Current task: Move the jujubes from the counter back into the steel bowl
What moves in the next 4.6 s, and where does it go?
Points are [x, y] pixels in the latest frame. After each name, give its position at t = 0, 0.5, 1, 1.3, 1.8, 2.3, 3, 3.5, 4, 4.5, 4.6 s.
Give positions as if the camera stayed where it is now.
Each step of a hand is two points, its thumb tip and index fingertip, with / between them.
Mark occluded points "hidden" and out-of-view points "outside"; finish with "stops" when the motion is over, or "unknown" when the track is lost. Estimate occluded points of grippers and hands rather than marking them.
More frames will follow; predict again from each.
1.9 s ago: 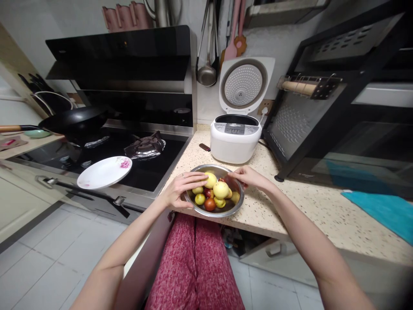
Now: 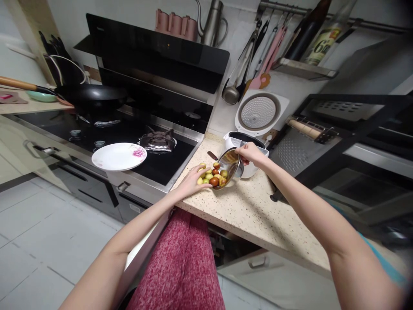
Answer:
steel bowl: [228, 169] [231, 171] [244, 181] [252, 184] [237, 213] [234, 212] [229, 209] stops
yellow jujube with brown patches: hidden hidden hidden hidden hidden [254, 195] [264, 201] [252, 188] [227, 202] [225, 202] [222, 201]
left hand: [212, 187]/[211, 169] [212, 192]/[217, 177] [213, 192]/[220, 188] [214, 188]/[220, 183] [212, 184]/[219, 175] [211, 195]/[221, 189] [207, 199]/[214, 196] [207, 198]/[214, 197] [199, 170]/[205, 165] [194, 166]/[199, 164] [190, 165]/[197, 162]
right hand: [233, 154]/[240, 156] [235, 153]/[239, 160] [255, 165]/[262, 173] [264, 169]/[278, 183] [260, 199]/[271, 219] unknown

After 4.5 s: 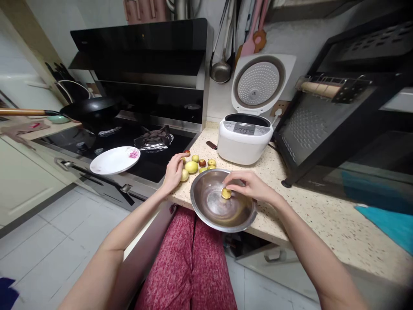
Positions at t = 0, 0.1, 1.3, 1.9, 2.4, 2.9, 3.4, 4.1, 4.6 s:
yellow-green jujube: hidden hidden [215, 194] [216, 198] [204, 199] stops
yellow speckled jujube: [212, 163] [212, 163] [212, 163] [212, 163] [212, 163] [212, 163] [212, 163] [213, 182] [212, 191]
left hand: [183, 160]/[190, 156] [180, 159]/[188, 155] [215, 199]/[224, 192] [220, 203]/[222, 198] [201, 188]/[216, 180] [196, 186]/[210, 184] [192, 198]/[213, 195] [192, 196]/[209, 199] [191, 194]/[208, 199]
right hand: [226, 187]/[224, 187] [229, 179]/[228, 181] [227, 176]/[224, 179] [226, 176]/[223, 179] [230, 171]/[228, 172] [222, 162]/[215, 158] [212, 170]/[206, 164] [213, 189]/[205, 183] [210, 198]/[203, 191]

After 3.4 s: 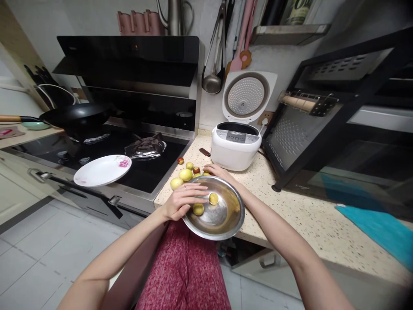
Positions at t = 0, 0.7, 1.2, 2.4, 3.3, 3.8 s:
yellow speckled jujube: [206, 171] [209, 190] [208, 200] [210, 204] stops
yellow and red jujube: hidden hidden hidden hidden [211, 178] [210, 191]
right hand: [207, 178]/[201, 172] [208, 197]/[200, 192] [206, 207]/[199, 200] [209, 179]/[202, 173] [216, 182]/[203, 181] [212, 192]/[203, 194]

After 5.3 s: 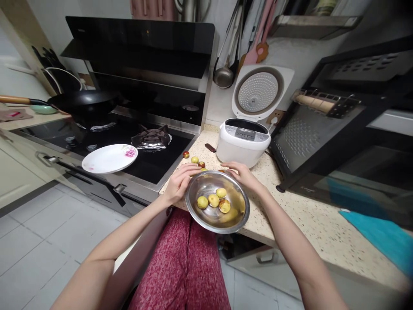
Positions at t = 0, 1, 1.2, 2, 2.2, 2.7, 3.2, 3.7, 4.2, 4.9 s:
steel bowl: [217, 201] [219, 202] [219, 202] [218, 201] [218, 203] [218, 202] [218, 202] [218, 203] [218, 203] [221, 217]
red-brown jujube: hidden [222, 174] [217, 186] [216, 192] [217, 192] [216, 191] [224, 194] stops
mottled red jujube: [186, 154] [186, 154] [186, 154] [186, 154] [186, 154] [187, 156] [190, 152] [209, 193] [210, 196] [213, 206]
left hand: [189, 177]/[203, 173] [192, 194]/[207, 192] [192, 194]/[207, 193] [187, 172]/[199, 171] [184, 152]/[191, 146] [185, 160]/[191, 158] [189, 154]/[194, 150] [205, 194]/[211, 194] [211, 194]/[216, 194] [212, 257]/[218, 244]
right hand: [227, 170]/[219, 167] [219, 179]/[214, 169] [215, 191]/[207, 184] [214, 191]/[210, 192] [214, 191]/[210, 192] [214, 191]/[210, 191] [215, 186]/[211, 189] [214, 182]/[211, 185] [216, 179]/[211, 180] [217, 177]/[212, 176]

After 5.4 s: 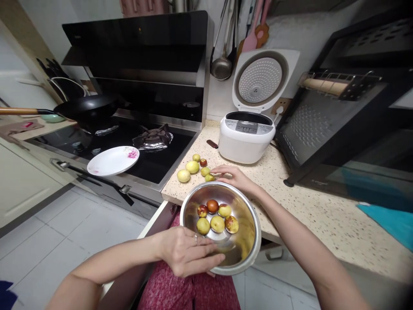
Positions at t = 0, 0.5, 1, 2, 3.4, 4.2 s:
steel bowl: [220, 228] [219, 227] [219, 213] [220, 203] [223, 210] [222, 210]
green jujube: [210, 178] [212, 177] [220, 174] [214, 204] stops
light green jujube: [205, 171] [205, 171] [205, 171] [205, 171] [205, 171] [214, 163]
left hand: [212, 263]/[220, 260] [212, 264]/[222, 257] [211, 251]/[220, 238] [207, 232]/[216, 226] [214, 244]/[218, 233] [212, 244]/[217, 231]
right hand: [216, 179]/[209, 174] [212, 181]/[207, 180] [221, 179]/[216, 172] [218, 211]/[205, 202] [215, 167]/[210, 162] [214, 168]/[209, 161]

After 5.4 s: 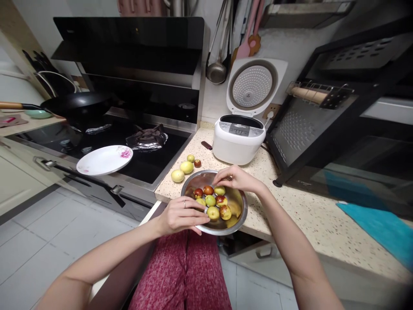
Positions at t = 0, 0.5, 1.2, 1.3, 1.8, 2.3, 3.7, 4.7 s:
steel bowl: [214, 202] [214, 198] [221, 201] [223, 201] [224, 201] [223, 201] [223, 201] [209, 199]
dark red jujube: [197, 163] [197, 163] hidden hidden hidden [203, 176] [207, 212] [207, 212]
left hand: [204, 235]/[209, 220] [200, 226]/[209, 215] [200, 166]/[204, 159] [199, 166]/[204, 160] [199, 170]/[201, 169] [207, 180]/[211, 172] [189, 185]/[202, 178] [179, 193]/[198, 183]
right hand: [216, 185]/[212, 187] [214, 173]/[209, 170] [218, 175]/[210, 172] [219, 175]/[210, 172] [219, 175]/[209, 171] [217, 173]/[210, 172] [216, 172]/[210, 172] [202, 159]/[195, 157]

